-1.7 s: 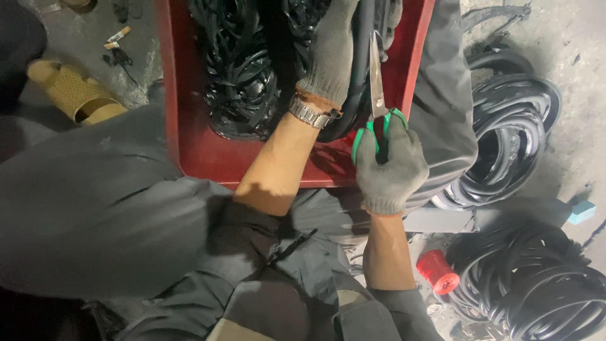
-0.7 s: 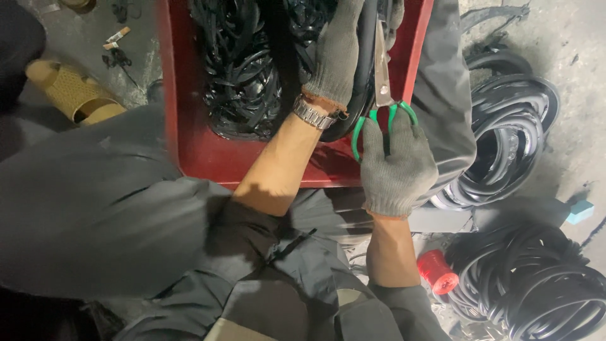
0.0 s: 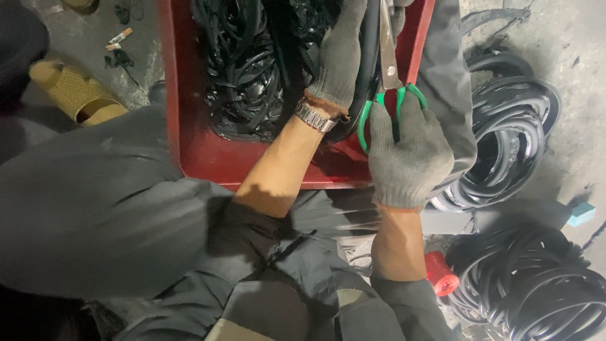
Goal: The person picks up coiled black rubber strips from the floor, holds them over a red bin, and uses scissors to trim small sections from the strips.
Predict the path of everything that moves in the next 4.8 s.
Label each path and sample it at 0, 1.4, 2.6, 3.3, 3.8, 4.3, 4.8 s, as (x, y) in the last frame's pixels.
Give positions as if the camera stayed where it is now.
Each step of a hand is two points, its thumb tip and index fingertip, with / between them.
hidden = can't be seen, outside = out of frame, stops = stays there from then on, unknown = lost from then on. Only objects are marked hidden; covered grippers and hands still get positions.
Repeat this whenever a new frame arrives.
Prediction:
green-handled scissors: (390, 81) (377, 103) (380, 94) (377, 92) (382, 84) (370, 124) (376, 119)
coiled black rubber strip: (368, 62) (356, 61) (359, 61) (360, 61) (363, 59) (355, 54) (357, 53)
left hand: (354, 7)/(380, 16) outside/(370, 0) outside/(379, 12) outside/(382, 9) outside/(380, 1) outside/(383, 6) (335, 5)/(356, 3)
right hand: (375, 103)/(403, 89) (367, 129)/(389, 110) (363, 118)/(390, 100) (364, 118)/(386, 98) (369, 110)/(396, 91) (370, 147)/(383, 126) (362, 146)/(392, 123)

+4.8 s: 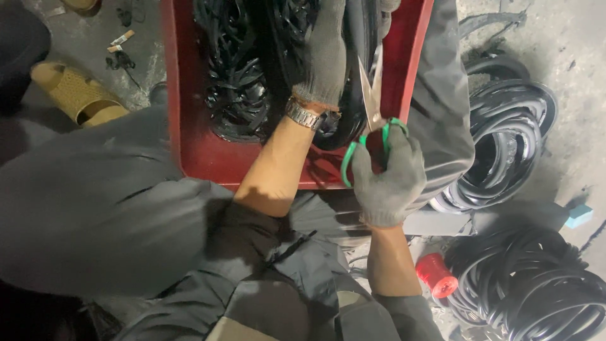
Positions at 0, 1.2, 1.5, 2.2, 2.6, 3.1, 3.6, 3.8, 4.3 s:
green-handled scissors: (375, 121) (414, 136) (367, 158) (390, 142) (333, 140) (308, 131) (300, 109) (304, 95) (300, 81)
coiled black rubber strip: (356, 55) (357, 55) (353, 55) (340, 52) (297, 45) (293, 36) (289, 28) stops
left hand: (334, 8)/(355, 5) outside (320, 5)/(337, 3) outside outside unknown
right hand: (361, 147)/(391, 125) (398, 155)/(403, 140) (365, 182)/(372, 164) (399, 157)/(369, 158) (331, 165)/(329, 150) (306, 152)/(315, 136) (292, 133)/(309, 112) (294, 123)/(310, 102) (295, 107)/(308, 87)

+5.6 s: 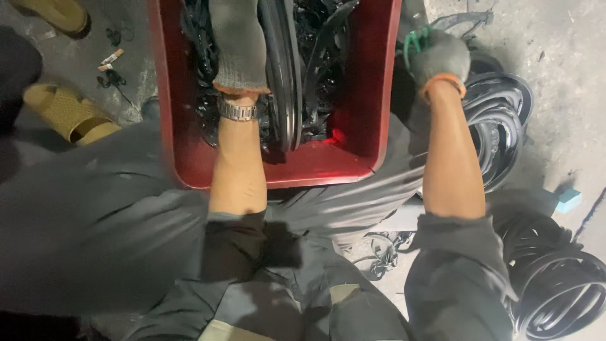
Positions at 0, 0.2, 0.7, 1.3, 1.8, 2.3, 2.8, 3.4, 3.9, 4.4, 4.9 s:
green-handled scissors: (415, 28) (426, 26) (375, 8) (369, 116) (314, 117) (301, 104) (309, 64) outside (339, 92) (344, 108) (322, 104)
coiled black rubber strip: (283, 62) (280, 64) (269, 66) (345, 66) (303, 49) (289, 46) (295, 43) (303, 48) (320, 63) (338, 46) (317, 45)
left hand: outside outside outside (332, 7)/outside outside outside (293, 1)/outside (295, 1)/outside outside outside outside
right hand: (413, 48)/(425, 44) (420, 38)/(433, 42) (373, 26)/(381, 23) (356, 138)/(354, 127) (310, 142)/(317, 126) (294, 128)/(307, 107) (300, 92)/(309, 83) (339, 4)/(327, 25) (333, 117)/(323, 111) (339, 129)/(329, 120) (314, 129)/(328, 113)

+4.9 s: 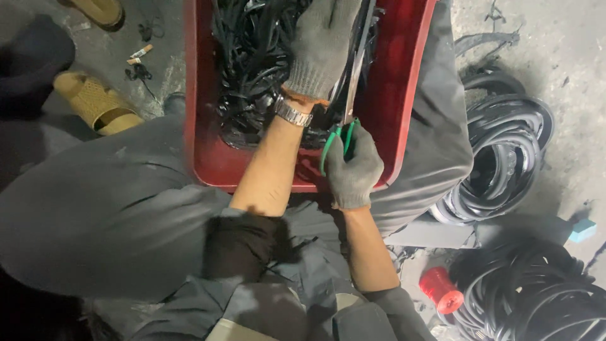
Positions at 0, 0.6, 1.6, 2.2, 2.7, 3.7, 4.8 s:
green-handled scissors: (348, 114) (354, 93) (361, 110) (341, 126) (348, 100) (388, 43) (388, 131)
coiled black rubber strip: (350, 57) (350, 60) (357, 65) (343, 63) (347, 58) (356, 65) (413, 70)
left hand: outside (349, 6)/(348, 7) (362, 24)/outside (350, 13)/outside (345, 17)/(348, 2) (356, 23)/(354, 5) (398, 36)/(402, 28)
right hand: (337, 137)/(353, 124) (339, 115)/(355, 104) (360, 130)/(351, 129) (330, 145)/(345, 132) (332, 121)/(350, 111) (387, 58)/(370, 62) (371, 149)/(387, 115)

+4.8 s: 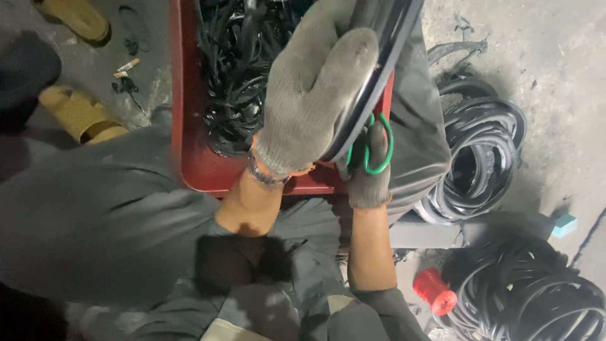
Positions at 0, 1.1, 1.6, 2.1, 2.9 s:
green-handled scissors: (369, 128) (329, 110) (332, 94) (349, 49) (346, 121)
coiled black rubber strip: (381, 64) (327, 65) (329, 62) (332, 61) (340, 70)
left hand: (364, 33)/(369, 28) (327, 14)/(327, 22) (327, 17)/(327, 21) (331, 13)/(328, 6) (342, 21)/(329, 7)
right hand: (354, 145)/(368, 113) (317, 130)/(331, 118) (319, 114)/(330, 109) (342, 71)/(348, 73) (343, 140)/(336, 136)

